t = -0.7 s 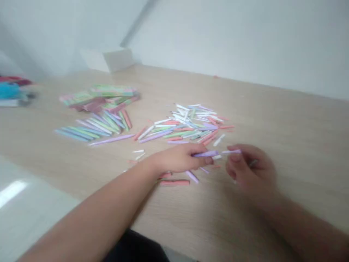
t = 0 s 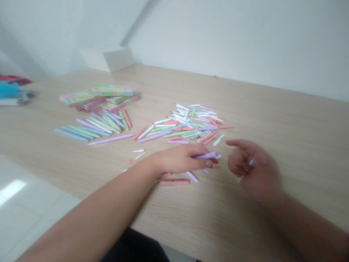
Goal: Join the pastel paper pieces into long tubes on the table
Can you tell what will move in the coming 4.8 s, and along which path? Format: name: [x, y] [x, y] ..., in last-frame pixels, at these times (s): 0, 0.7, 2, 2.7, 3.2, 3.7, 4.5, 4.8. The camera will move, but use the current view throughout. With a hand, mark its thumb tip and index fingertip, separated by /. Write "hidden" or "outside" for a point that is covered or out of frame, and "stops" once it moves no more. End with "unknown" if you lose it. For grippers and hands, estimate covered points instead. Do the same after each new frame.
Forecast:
purple pen upper barrel: [207, 156] [208, 157] [205, 147] [204, 153] [208, 134] hidden hidden hidden
thin white pen refill: [246, 170] [243, 170] [229, 154] [230, 154] hidden hidden hidden hidden
left hand: [215, 165]/[218, 165] [214, 166]/[218, 166] [212, 160]/[217, 161] [210, 158]/[213, 158] [204, 134]/[201, 152] [169, 110]/[169, 126] [175, 110]/[174, 126] [182, 116]/[180, 132]
right hand: [254, 151]/[230, 143] [234, 163]/[229, 161] [234, 151]/[220, 147] [235, 155]/[221, 150] [216, 164]/[218, 136] [219, 129]/[213, 121] [208, 126]/[206, 128] [208, 122]/[210, 123]

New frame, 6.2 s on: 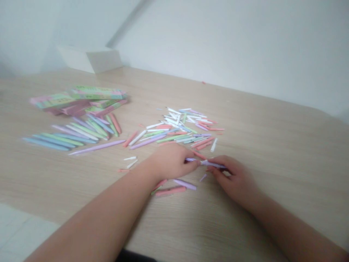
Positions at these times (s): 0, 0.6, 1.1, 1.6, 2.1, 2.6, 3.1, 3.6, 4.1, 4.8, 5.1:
purple pen upper barrel: [191, 159] [198, 161] [200, 162] [199, 162] [198, 161] [196, 164] [196, 163] [196, 164] [195, 162] [194, 159] [192, 153]
thin white pen refill: hidden hidden hidden hidden hidden hidden hidden hidden hidden [212, 160] [210, 152]
purple tapered pen barrel: [214, 164] [217, 165] [217, 167] [218, 166] [216, 167] [212, 169] [216, 169] [216, 169] [219, 169] [245, 166] [235, 163]
left hand: [199, 162]/[199, 161] [199, 164]/[209, 161] [199, 166]/[207, 164] [201, 165]/[206, 164] [207, 164]/[205, 162] [213, 167]/[200, 174] [209, 164]/[202, 170] [207, 165]/[203, 170] [206, 162]/[201, 168] [206, 161]/[206, 163] [205, 153]/[201, 163]
right hand: [211, 167]/[206, 162] [211, 166]/[206, 160] [209, 167]/[204, 164] [213, 169]/[209, 166] [214, 171]/[208, 166] [221, 177]/[211, 172] [213, 171]/[206, 166] [212, 170]/[208, 167] [211, 170]/[204, 166] [234, 165]/[232, 163] [216, 155]/[217, 140]

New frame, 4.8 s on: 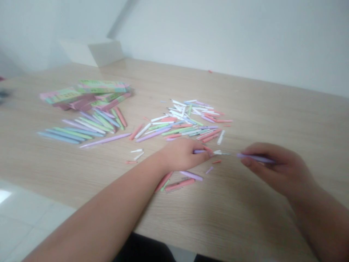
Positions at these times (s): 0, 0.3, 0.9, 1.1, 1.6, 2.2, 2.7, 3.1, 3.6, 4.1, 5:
purple pen upper barrel: [200, 151] [198, 146] hidden hidden hidden [196, 148] [197, 149] [207, 155] [210, 155] [211, 158] [212, 155]
thin white pen refill: [219, 153] [218, 144] [214, 136] [213, 136] [212, 140] [214, 148] [213, 150] hidden hidden hidden hidden
purple tapered pen barrel: [256, 158] [245, 156] [227, 152] stops
purple tapered pen barrel: [191, 175] [191, 175] [190, 175] [196, 170] [238, 155] [248, 153] [238, 155] [227, 159] [226, 158] [223, 159] [222, 157]
left hand: [213, 153]/[213, 156] [212, 146]/[207, 155] [209, 137]/[203, 149] [209, 137]/[204, 149] [209, 143]/[206, 153] [208, 150]/[211, 154] [207, 152]/[208, 156] [210, 158]/[214, 160] [210, 158]/[216, 160] [208, 160]/[214, 162] [211, 157]/[208, 161]
right hand: [243, 158]/[241, 155] [224, 148]/[225, 132] [202, 180]/[191, 173] [210, 174]/[197, 167] [230, 158]/[230, 153] [237, 156]/[238, 150] [231, 159]/[229, 152] [223, 161]/[216, 155] [222, 160]/[216, 153] [218, 162]/[213, 153] [218, 159]/[216, 155]

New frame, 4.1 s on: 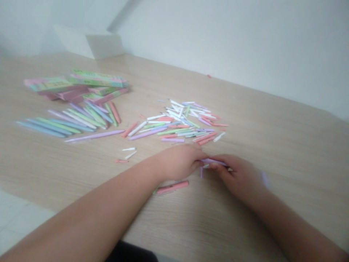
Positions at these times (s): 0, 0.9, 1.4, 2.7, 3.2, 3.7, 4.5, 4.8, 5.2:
purple pen upper barrel: [206, 161] [207, 158] [200, 150] hidden [196, 151] [196, 151] [195, 144] [195, 144] [200, 142]
purple tapered pen barrel: [218, 162] [218, 160] [212, 151] [190, 112] [208, 153] [209, 154] [216, 145] stops
left hand: [203, 163]/[208, 165] [206, 160]/[202, 164] [202, 153]/[201, 157] [188, 120]/[192, 129] [198, 152]/[198, 153] [199, 154]/[200, 153] [197, 147]/[202, 143] [200, 144]/[202, 144] [198, 137]/[201, 135]
right hand: [212, 165]/[208, 156] [212, 162]/[211, 158] [270, 196]/[274, 172] [178, 132]/[174, 122] [212, 159]/[204, 154] [206, 156]/[202, 154] [213, 149]/[213, 146] [214, 150]/[214, 143] [214, 150]/[214, 149]

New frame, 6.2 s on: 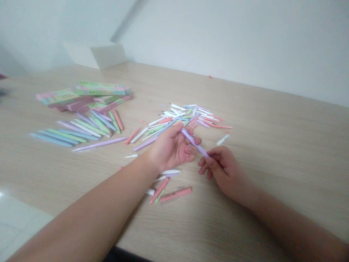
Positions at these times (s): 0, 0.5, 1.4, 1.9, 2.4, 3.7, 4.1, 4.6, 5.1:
purple tapered pen barrel: [203, 152] [201, 158] [202, 154] [202, 155] [205, 153] [209, 152] [210, 152] [209, 152] [208, 151]
left hand: [186, 124]/[193, 133] [180, 121]/[193, 133] [202, 137]/[201, 143] [205, 153]/[203, 153] [202, 144]/[199, 146] [205, 148]/[206, 147] [205, 147]/[206, 149] stops
right hand: [207, 160]/[208, 158] [202, 169]/[202, 153] [205, 161]/[220, 166] [206, 160]/[220, 165] [207, 162]/[208, 157] [209, 158]/[210, 156] [211, 159]/[213, 154] [213, 153]/[213, 152] [211, 153]/[211, 152]

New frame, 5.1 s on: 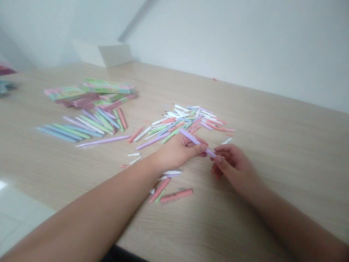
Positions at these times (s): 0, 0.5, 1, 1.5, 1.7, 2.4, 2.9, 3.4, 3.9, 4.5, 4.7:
purple pen upper barrel: [190, 136] [190, 137] [192, 137] [193, 136] [193, 137] [197, 155] [197, 154] [197, 150] [196, 147] [195, 149] [194, 152]
purple tapered pen barrel: [210, 153] [209, 154] [205, 159] [207, 156] [209, 157] [216, 158] [215, 160] [218, 152] [218, 150] [213, 153] [213, 154]
left hand: [208, 147]/[209, 150] [208, 147]/[206, 151] [209, 153]/[206, 154] [200, 131]/[202, 140] [200, 134]/[203, 143] [202, 159]/[203, 158] [209, 157]/[197, 160] [197, 153]/[201, 152] [196, 149]/[200, 149] [194, 150]/[198, 151] [194, 154]/[195, 152]
right hand: [214, 155]/[213, 154] [216, 158]/[214, 169] [208, 166]/[205, 157] [211, 163]/[207, 159] [212, 162]/[208, 158] [217, 157]/[217, 159] [212, 167]/[212, 158] [219, 154]/[219, 150] [217, 154]/[220, 149] [213, 156]/[213, 153] [211, 157]/[208, 153]

